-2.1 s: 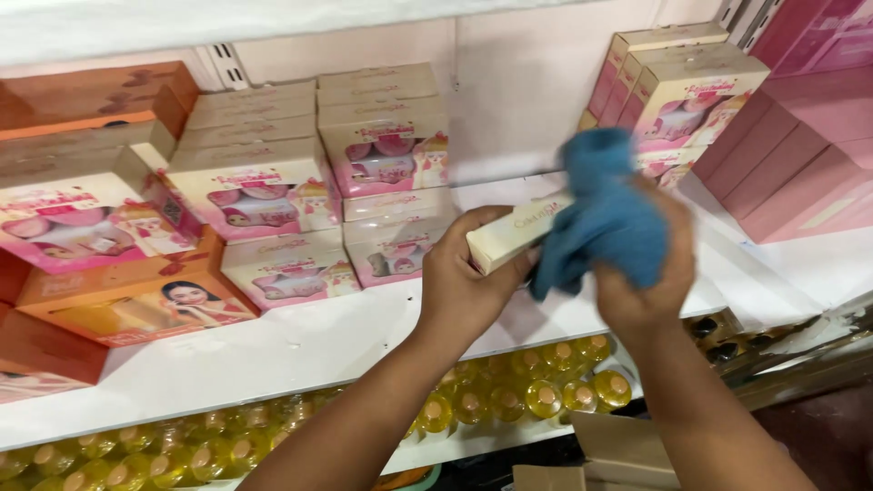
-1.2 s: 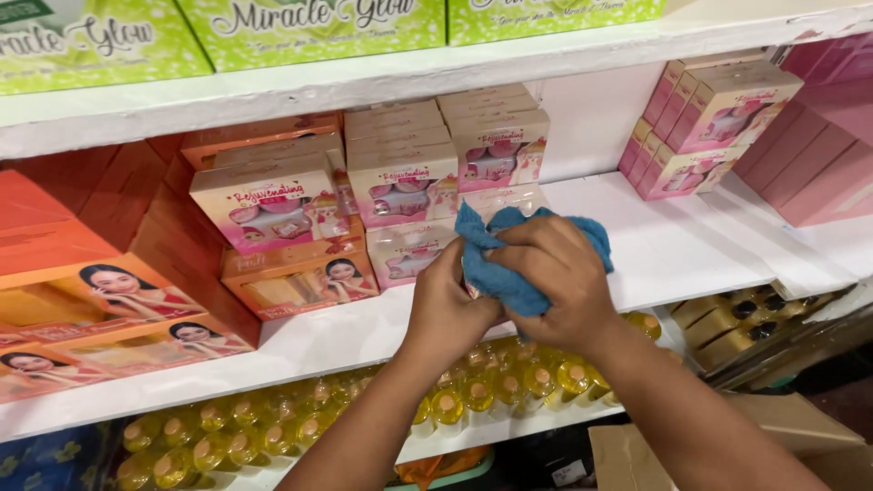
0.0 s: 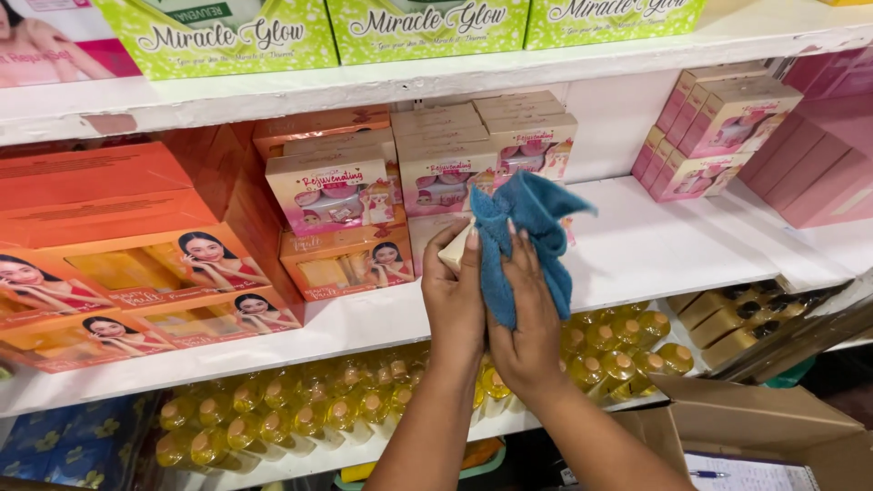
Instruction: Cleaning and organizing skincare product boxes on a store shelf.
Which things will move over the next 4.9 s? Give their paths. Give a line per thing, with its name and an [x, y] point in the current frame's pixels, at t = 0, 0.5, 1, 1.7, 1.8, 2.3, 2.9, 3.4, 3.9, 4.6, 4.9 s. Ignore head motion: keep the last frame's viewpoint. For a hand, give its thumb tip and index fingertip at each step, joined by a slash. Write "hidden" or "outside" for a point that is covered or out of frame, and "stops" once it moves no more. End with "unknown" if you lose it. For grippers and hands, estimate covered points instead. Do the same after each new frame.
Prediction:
blue cleaning cloth: [525, 239] [523, 246] [533, 271] [526, 273] [519, 273] [571, 273] [520, 211] [534, 310] [536, 383] [575, 272] [586, 249]
cream and pink Rejuvenating set box: [460, 250] [467, 243] [466, 271] [469, 251] [468, 249] [478, 280] [517, 287] [463, 270] [485, 301] [503, 324] [502, 315]
left hand: [472, 237]/[468, 223] [463, 253]/[458, 235] [427, 248]/[429, 240] [471, 267]/[472, 255] [475, 270]/[472, 252] [464, 292]/[445, 265] [461, 274]/[470, 255] [417, 267]/[434, 256] [452, 276]/[445, 273] [480, 304]/[443, 262] [478, 300]/[447, 268]
right hand: [497, 295]/[498, 251] [483, 289]/[508, 240] [513, 267]/[523, 236] [492, 308]/[529, 265] [495, 299]/[525, 257] [546, 264]/[538, 242] [558, 241]/[531, 238] [541, 274]/[513, 251] [547, 282]/[519, 270] [556, 256]/[554, 247] [572, 227]/[580, 217]

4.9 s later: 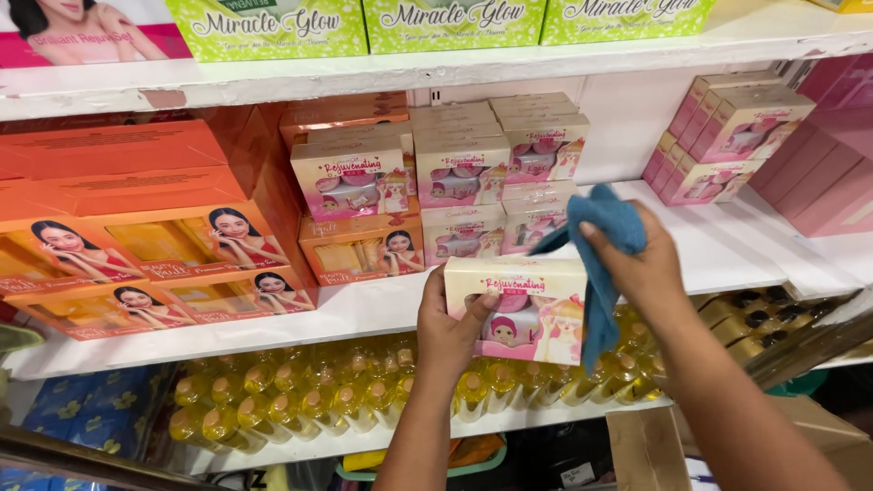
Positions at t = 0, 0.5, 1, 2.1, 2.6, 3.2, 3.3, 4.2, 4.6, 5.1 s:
blue cleaning cloth: [600, 252] [590, 273] [598, 264] [598, 264] [636, 250] [807, 102] [805, 98] [787, 97] [726, 117] [558, 183]
cream and pink Rejuvenating set box: [518, 310] [526, 245] [562, 161] [525, 140] stops
cream and pink Rejuvenating Kojic box: [757, 125] [757, 125] [757, 125] [757, 125] [757, 125] [757, 125] [757, 125] [739, 95] [639, 149] [557, 183]
left hand: [494, 295]/[464, 264] [514, 246]/[484, 224] [532, 197]/[481, 162] [533, 207]/[489, 175] [619, 226]/[635, 181] [731, 150]/[725, 90] [731, 147]/[721, 87] [726, 123]/[727, 49] [640, 156]/[623, 124] [535, 219]/[542, 180]
right hand: [590, 227]/[597, 218] [579, 276]/[571, 209] [597, 157]/[599, 128] [582, 189]/[614, 186] [641, 267]/[631, 229] [815, 105]/[858, 84] [816, 101]/[862, 78] [795, 102]/[820, 84] [755, 109]/[760, 83] [589, 187]/[559, 133]

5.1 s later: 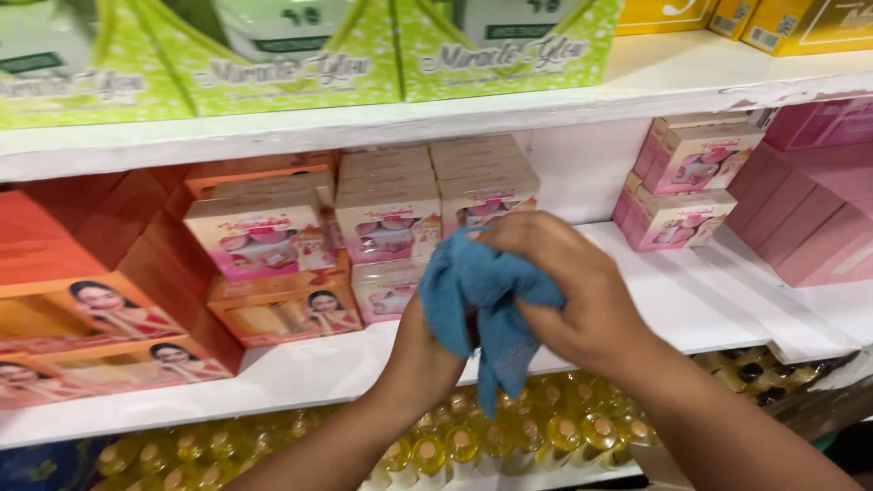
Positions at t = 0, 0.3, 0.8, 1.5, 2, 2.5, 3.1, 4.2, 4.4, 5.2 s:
blue cleaning cloth: [484, 300] [485, 279] [448, 288] [416, 314] [449, 320] [455, 345] [469, 354] [426, 442] [412, 424] [540, 298]
cream and pink Rejuvenating Kojic box: [506, 273] [421, 312] [399, 312] [374, 327] [381, 331] [399, 310] [403, 312] [395, 328] [376, 321] [355, 306]
left hand: [479, 318]/[486, 272] [425, 333]/[416, 283] [399, 324]/[389, 284] [362, 327]/[366, 304] [342, 341]/[356, 318] [380, 348]/[374, 321] [384, 350]/[373, 321] [349, 315]/[340, 312] [344, 327]/[321, 329] [360, 322]/[342, 302]
right hand: [527, 299]/[484, 239] [517, 259]/[491, 235] [468, 274]/[443, 253] [416, 346]/[419, 289] [445, 307]/[464, 276] [436, 321]/[463, 307] [435, 363]/[487, 328] [430, 356]/[401, 338] [404, 368]/[401, 336] [541, 286]/[565, 275]

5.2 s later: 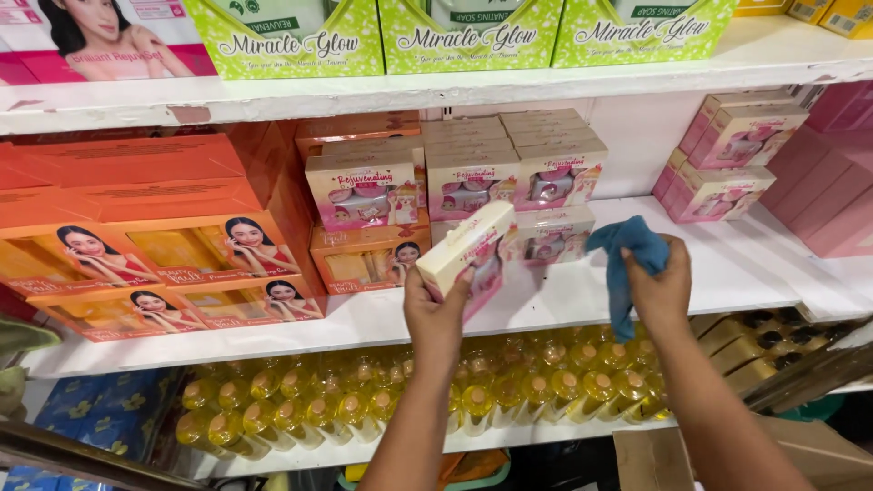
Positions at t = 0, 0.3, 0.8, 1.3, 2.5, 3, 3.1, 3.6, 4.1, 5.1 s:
blue cleaning cloth: [625, 262] [607, 288] [630, 265] [630, 265] [630, 278] [737, 246] [765, 237] [790, 218] [785, 212] [764, 238]
cream and pink Rejuvenating Kojic box: [468, 259] [476, 242] [483, 198] [485, 196] [489, 203] stops
cream and pink Rejuvenating set box: [723, 195] [723, 195] [723, 195] [723, 195] [723, 195] [723, 195] [723, 195] [724, 204] [715, 205] [633, 280]
left hand: [466, 276]/[446, 257] [467, 257]/[448, 237] [462, 204]/[420, 167] [464, 237]/[433, 198] [609, 281]/[620, 247] [689, 272]/[702, 241] [702, 254]/[706, 224] [721, 215]/[697, 194] [727, 217]/[707, 196] [643, 293]/[624, 263]
right hand: [624, 252]/[645, 242] [587, 255]/[606, 222] [510, 207]/[532, 175] [508, 216]/[528, 211] [608, 297]/[626, 247] [726, 263]/[740, 244] [766, 249]/[780, 235] [792, 227]/[815, 220] [784, 209]/[797, 201] [745, 254]/[756, 236]

